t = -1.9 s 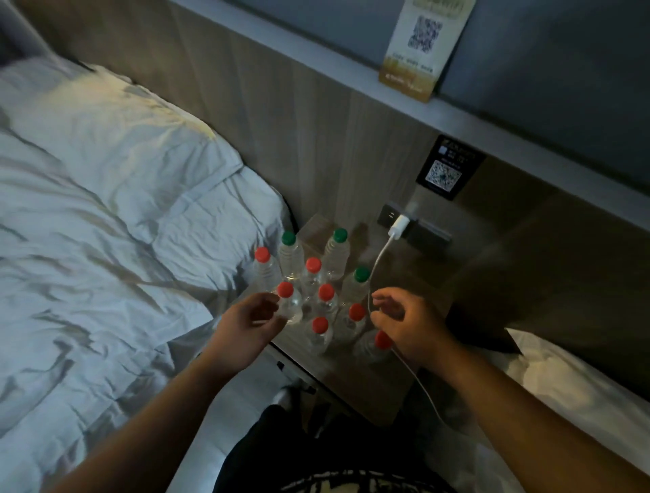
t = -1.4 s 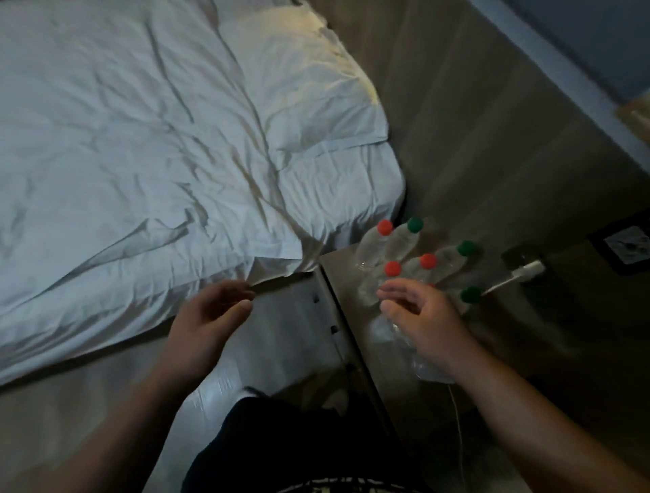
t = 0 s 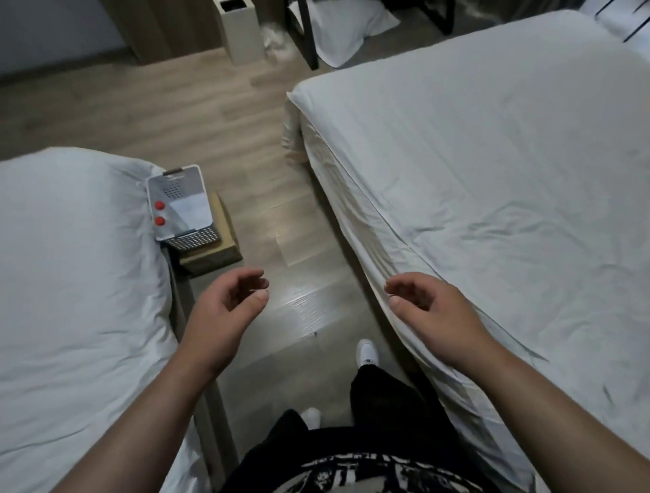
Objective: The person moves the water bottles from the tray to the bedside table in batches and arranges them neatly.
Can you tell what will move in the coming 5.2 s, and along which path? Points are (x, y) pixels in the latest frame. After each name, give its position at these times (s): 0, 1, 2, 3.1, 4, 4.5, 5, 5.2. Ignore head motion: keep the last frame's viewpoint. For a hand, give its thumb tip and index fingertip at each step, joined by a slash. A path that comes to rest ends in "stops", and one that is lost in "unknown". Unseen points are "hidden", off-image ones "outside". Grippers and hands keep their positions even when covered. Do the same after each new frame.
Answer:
red-capped water bottle: (167, 226) (167, 226) (167, 226) (167, 226) (167, 226) (168, 225) (179, 231) (176, 218)
red-capped water bottle: (167, 211) (167, 211) (167, 211) (167, 211) (167, 211) (167, 210) (167, 210) (153, 195)
left hand: (267, 294)/(267, 272) (166, 177)/(159, 172) (163, 41)/(160, 31) (39, 1)/(35, 8) (170, 97)/(178, 108) (152, 199)/(145, 208) (163, 215)/(162, 217) (154, 199)/(155, 200)
right hand: (389, 301)/(383, 286) (265, 123)/(257, 119) (239, 3)/(232, 3) outside (133, 88)/(126, 102) (157, 197)/(153, 208) (159, 201)/(158, 199) (145, 184)/(143, 184)

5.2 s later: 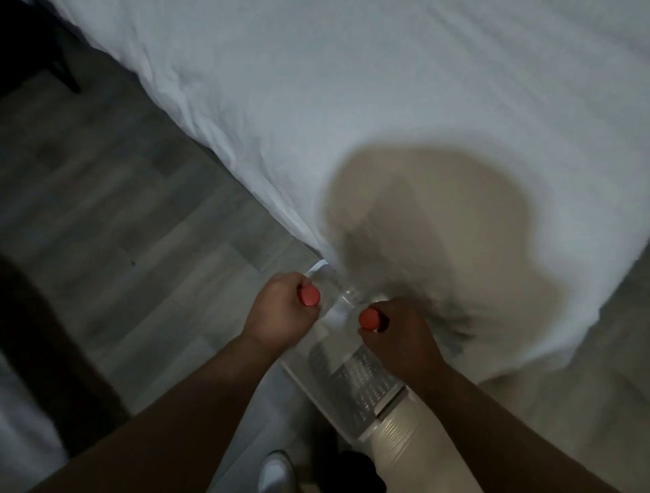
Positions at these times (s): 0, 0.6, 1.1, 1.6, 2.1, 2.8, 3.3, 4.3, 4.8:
red-capped water bottle: (308, 304) hidden hidden hidden hidden hidden hidden outside outside
red-capped water bottle: (365, 325) outside hidden hidden hidden hidden outside outside outside

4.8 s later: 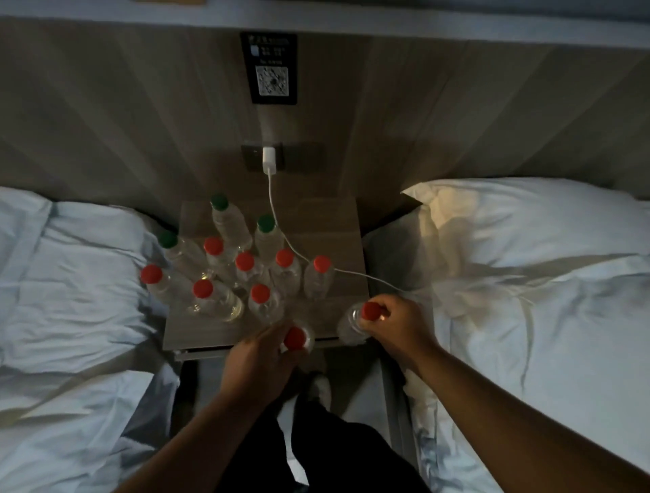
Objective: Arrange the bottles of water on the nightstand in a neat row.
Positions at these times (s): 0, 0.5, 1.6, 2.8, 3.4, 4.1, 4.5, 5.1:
red-capped water bottle: (297, 341) (308, 306) (304, 302) stops
red-capped water bottle: (357, 322) (356, 304) (349, 305) hidden hidden hidden hidden hidden
green-capped water bottle: (187, 257) (187, 257) (187, 257) (178, 250) (184, 235) (182, 201) (181, 190) (177, 182)
green-capped water bottle: (232, 224) (232, 224) (232, 224) (216, 215) (215, 211) (210, 196) (208, 193) (204, 183)
left hand: (307, 349)/(301, 326) (314, 312)/(309, 302) (290, 316)/(284, 284) (164, 237)/(172, 221) (167, 217)/(168, 214) (182, 202)/(173, 178) (189, 198)/(174, 173) (185, 193)/(163, 171)
right hand: (357, 322)/(363, 309) (356, 306)/(364, 300) (350, 292)/(348, 274) (217, 209)/(216, 185) (204, 202)/(214, 192) (205, 197)/(202, 177) (199, 195)/(202, 171) (202, 186)/(204, 157)

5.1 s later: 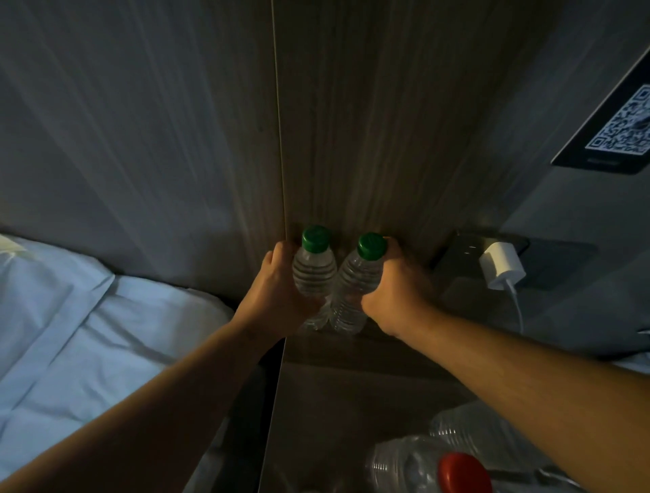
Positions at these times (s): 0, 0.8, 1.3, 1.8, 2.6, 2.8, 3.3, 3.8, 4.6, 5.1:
green-capped water bottle: (359, 284) (375, 280) stops
green-capped water bottle: (487, 437) (487, 437) (504, 434) (434, 342) (405, 293) (404, 292) (403, 288) (405, 288) (430, 286) (430, 286)
red-capped water bottle: (427, 468) (427, 468) (430, 482) (350, 373) (316, 334) (312, 331) (305, 316) (312, 315) (304, 307) (304, 307)
left hand: (325, 297)/(306, 259) (477, 469)/(454, 402) outside/(485, 465) (369, 380)/(369, 349) (346, 345)/(327, 306) (343, 348)/(320, 311) (339, 335)/(292, 262) (340, 336)/(327, 276) (342, 467)/(340, 426) outside
right hand: (357, 289)/(368, 243) (522, 390)/(509, 367) (534, 437)/(543, 408) (457, 320)/(462, 303) (397, 286)/(429, 242) (392, 295)/(425, 250) (394, 293)/(423, 252) (394, 298)/(425, 253) (524, 480)/(501, 430) outside

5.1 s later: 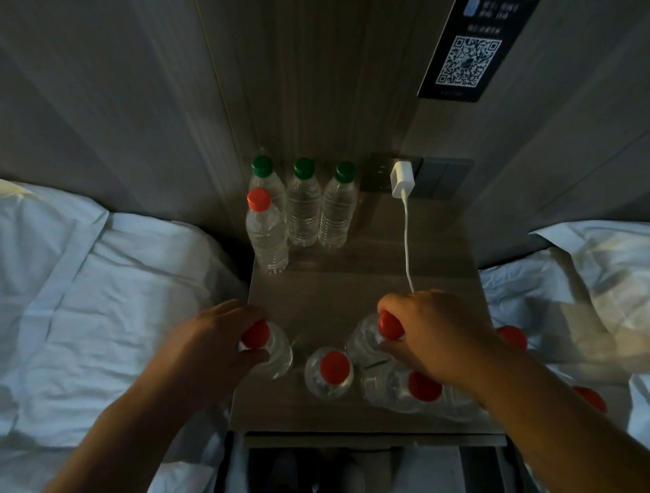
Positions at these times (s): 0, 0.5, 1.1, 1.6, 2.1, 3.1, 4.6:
red-capped water bottle: (266, 347) (297, 263) (311, 227) (305, 225) stops
red-capped water bottle: (329, 372) (329, 372) (329, 372) (329, 372) (329, 372) (329, 372) (263, 281)
red-capped water bottle: (373, 338) (350, 263) (343, 233) stops
red-capped water bottle: (400, 386) (400, 386) (400, 386) (400, 386) (400, 386) (400, 386) (318, 282)
left hand: (270, 357)/(272, 310) (305, 257)/(304, 234) (315, 209)/(316, 185) (300, 260)/(263, 219) (306, 253)/(262, 218) (297, 300)/(304, 298) (271, 278)/(261, 249)
right hand: (370, 340)/(373, 316) (361, 250)/(355, 243) (335, 218)/(345, 209) (326, 237)/(339, 216) (322, 238)/(339, 213) (362, 281)/(360, 247) (305, 274)/(319, 249)

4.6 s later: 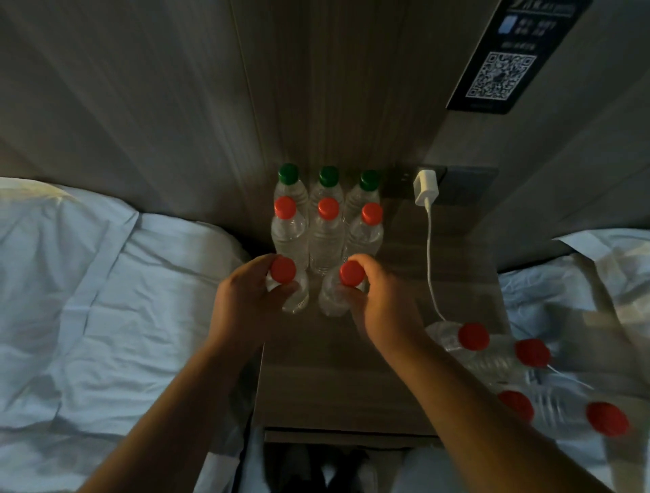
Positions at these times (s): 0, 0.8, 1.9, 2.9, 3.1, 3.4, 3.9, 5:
red-capped water bottle: (288, 286) (291, 279) (285, 267) stops
red-capped water bottle: (341, 288) (332, 281) (325, 271) stops
red-capped water bottle: (455, 341) (455, 341) (455, 341) (455, 341) (455, 341) (451, 345) (402, 342) (286, 315)
red-capped water bottle: (505, 358) (505, 358) (505, 358) (505, 358) (505, 358) (505, 358) (491, 356) (380, 296)
left hand: (299, 286)/(290, 258) (307, 300)/(294, 260) (301, 290)/(287, 252) (411, 407)/(418, 397) (476, 380)/(492, 360) (484, 351)/(480, 327) (422, 346)/(415, 337) (309, 334)/(270, 284)
right hand: (332, 283)/(345, 258) (313, 298)/(337, 251) (309, 290)/(329, 246) (547, 427)/(544, 403) (604, 437)/(602, 404) (557, 386)/(560, 338) (505, 357)/(501, 332) (359, 299)/(380, 283)

